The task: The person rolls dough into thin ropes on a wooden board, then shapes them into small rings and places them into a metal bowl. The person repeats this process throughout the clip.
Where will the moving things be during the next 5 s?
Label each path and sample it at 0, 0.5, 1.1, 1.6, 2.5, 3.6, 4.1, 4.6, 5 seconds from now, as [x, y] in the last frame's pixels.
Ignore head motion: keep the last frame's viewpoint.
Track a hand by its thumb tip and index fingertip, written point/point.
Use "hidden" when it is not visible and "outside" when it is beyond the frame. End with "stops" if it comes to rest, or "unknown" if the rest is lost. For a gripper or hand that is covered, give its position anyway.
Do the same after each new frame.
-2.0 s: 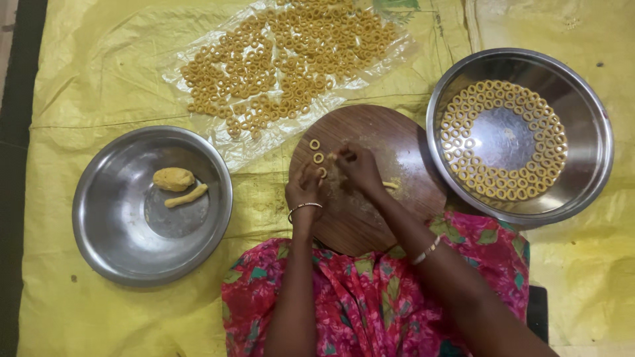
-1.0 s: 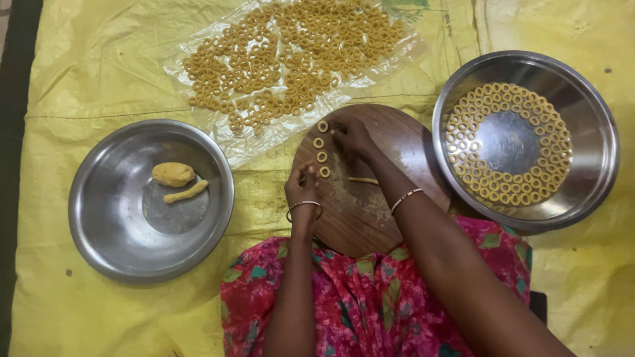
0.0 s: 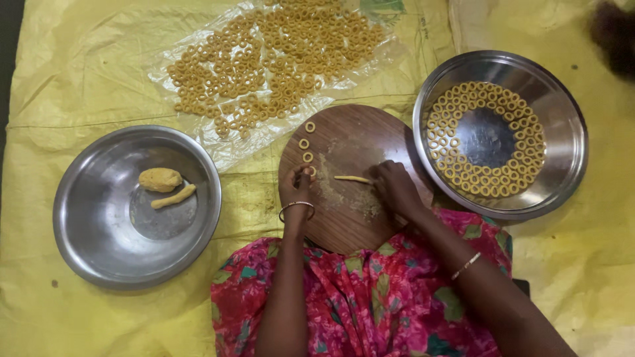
thin dough rope: [355, 178] [362, 175] [360, 162] [360, 165] [367, 176] [367, 164] [367, 165] [369, 175] [366, 164]
right hand: [376, 185]/[372, 172] [381, 173]/[375, 165] [340, 179]/[342, 151] [347, 184]/[347, 157] [364, 207]/[365, 178] [367, 176]/[371, 151] [357, 185]/[358, 158] [357, 207]/[357, 179] [339, 188]/[341, 161]

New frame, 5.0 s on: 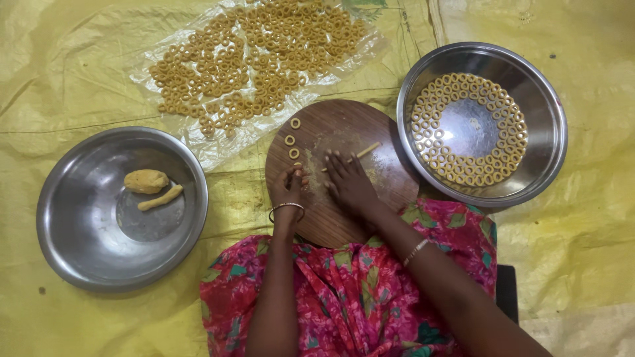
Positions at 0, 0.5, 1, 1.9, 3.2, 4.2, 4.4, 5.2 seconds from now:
thin dough rope: [351, 158] [347, 156] [352, 173] [336, 172] [338, 169] [343, 165] [343, 162] [345, 160]
left hand: [298, 171]/[299, 167] [299, 172]/[300, 168] [323, 185]/[324, 173] [298, 186]/[295, 182] [302, 185]/[298, 182] stops
right hand: [326, 183]/[327, 157] [318, 182]/[321, 154] [375, 171]/[369, 158] [338, 186]/[338, 159] [347, 178]/[349, 152] [355, 170]/[362, 145] [358, 168]/[367, 142] [359, 165]/[367, 139]

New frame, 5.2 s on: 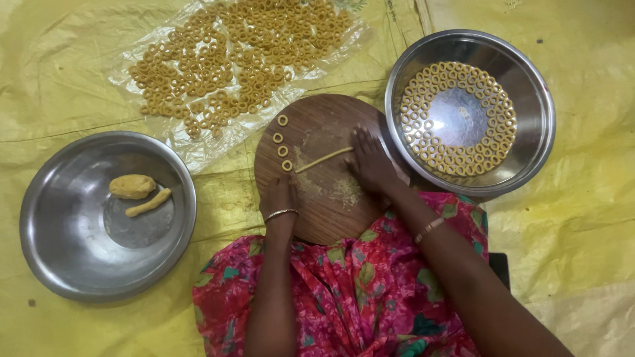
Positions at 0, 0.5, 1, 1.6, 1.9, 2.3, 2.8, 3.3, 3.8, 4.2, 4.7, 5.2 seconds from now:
thin dough rope: [333, 155] [338, 167] [341, 166] [337, 163] [336, 164] [336, 166] [334, 156] [335, 169] [334, 173] [346, 171] [338, 128] [305, 150]
left hand: [292, 184]/[288, 179] [293, 183]/[288, 179] [293, 182]/[287, 178] [292, 181]/[286, 178] [292, 180]/[286, 176] [288, 179]/[283, 175] [288, 178]/[282, 176] [285, 177]/[280, 175] [282, 178]/[276, 176] [282, 181]/[275, 178] [307, 179]/[306, 176] [303, 174]/[307, 173]
right hand: [348, 159]/[355, 132] [363, 174]/[369, 148] [374, 176]/[377, 152] [348, 185]/[349, 156] [333, 187]/[335, 158] [333, 191]/[335, 162] [312, 177]/[315, 148] [312, 207]/[310, 177] [313, 211]/[307, 189] [303, 190]/[299, 179] [356, 147]/[360, 135] [314, 199]/[314, 192]

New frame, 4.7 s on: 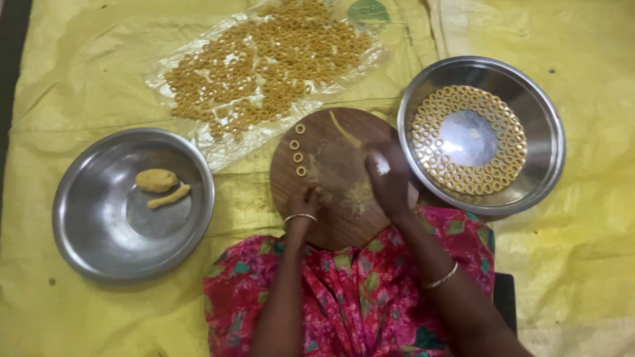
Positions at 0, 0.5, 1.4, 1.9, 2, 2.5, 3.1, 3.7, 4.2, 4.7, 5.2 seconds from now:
thin dough rope: [351, 140] [319, 161] [330, 156] [329, 155] [328, 156] [332, 160] [352, 175] [334, 188] [341, 193] [341, 193] [349, 184]
small dough ring: hidden hidden [325, 187] [325, 188] [324, 188] [319, 183] [312, 178] [323, 182] [328, 185] [327, 185] [320, 178]
left hand: [319, 189]/[318, 186] [315, 184]/[320, 184] [322, 182]/[323, 181] [322, 184]/[322, 182] [321, 184]/[321, 182] [320, 185]/[316, 178] [309, 176]/[308, 171] [318, 181]/[320, 179] stops
right hand: [368, 158]/[372, 147] [325, 207]/[325, 200] [331, 184]/[329, 179] [331, 184]/[329, 180] [332, 180]/[330, 179] [328, 192]/[322, 180] [358, 164]/[358, 157] [328, 183]/[330, 181] [334, 183]/[331, 183] [333, 184]/[331, 184] [343, 168]/[343, 160]

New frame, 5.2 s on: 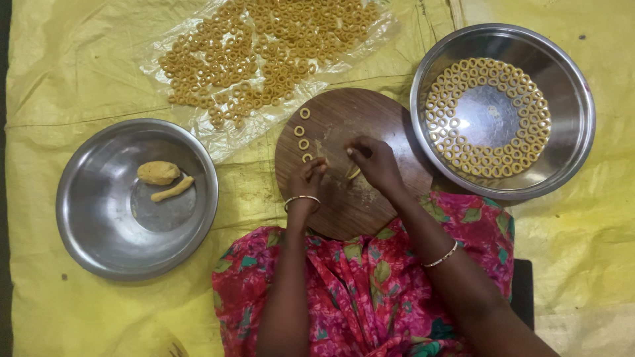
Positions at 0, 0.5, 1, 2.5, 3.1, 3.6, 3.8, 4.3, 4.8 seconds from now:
thin dough rope: [354, 170] [355, 148] [325, 161] [335, 158] [349, 160] [340, 161] stops
right hand: [348, 153]/[348, 145] [352, 128]/[352, 121] [342, 169]/[341, 166] [346, 159]/[340, 153] [351, 164]/[352, 156] [337, 164]/[338, 164] stops

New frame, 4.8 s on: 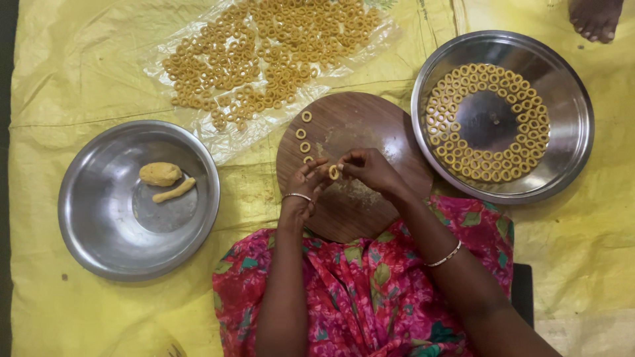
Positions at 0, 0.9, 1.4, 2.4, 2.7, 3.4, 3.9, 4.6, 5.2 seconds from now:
thin dough rope: [341, 166] [347, 153] [319, 164] [332, 166] [336, 162] [336, 172] [325, 169] [333, 170] [335, 169]
small dough ring: [337, 168] [336, 153] stops
left hand: [326, 170]/[325, 161] [318, 164]/[319, 161] [313, 164]/[311, 162] [325, 165]/[325, 162] [328, 168]/[326, 164] [328, 175]/[328, 169] [319, 166]/[318, 164] [326, 173]/[325, 167] [323, 171]/[323, 165]
right hand: [340, 168]/[338, 169] [347, 152]/[346, 145] [337, 169]/[333, 165] [334, 167]/[334, 161] [337, 161]/[332, 154] [340, 175]/[338, 167] [328, 171]/[328, 169] [336, 172]/[335, 170] [338, 171]/[335, 170]

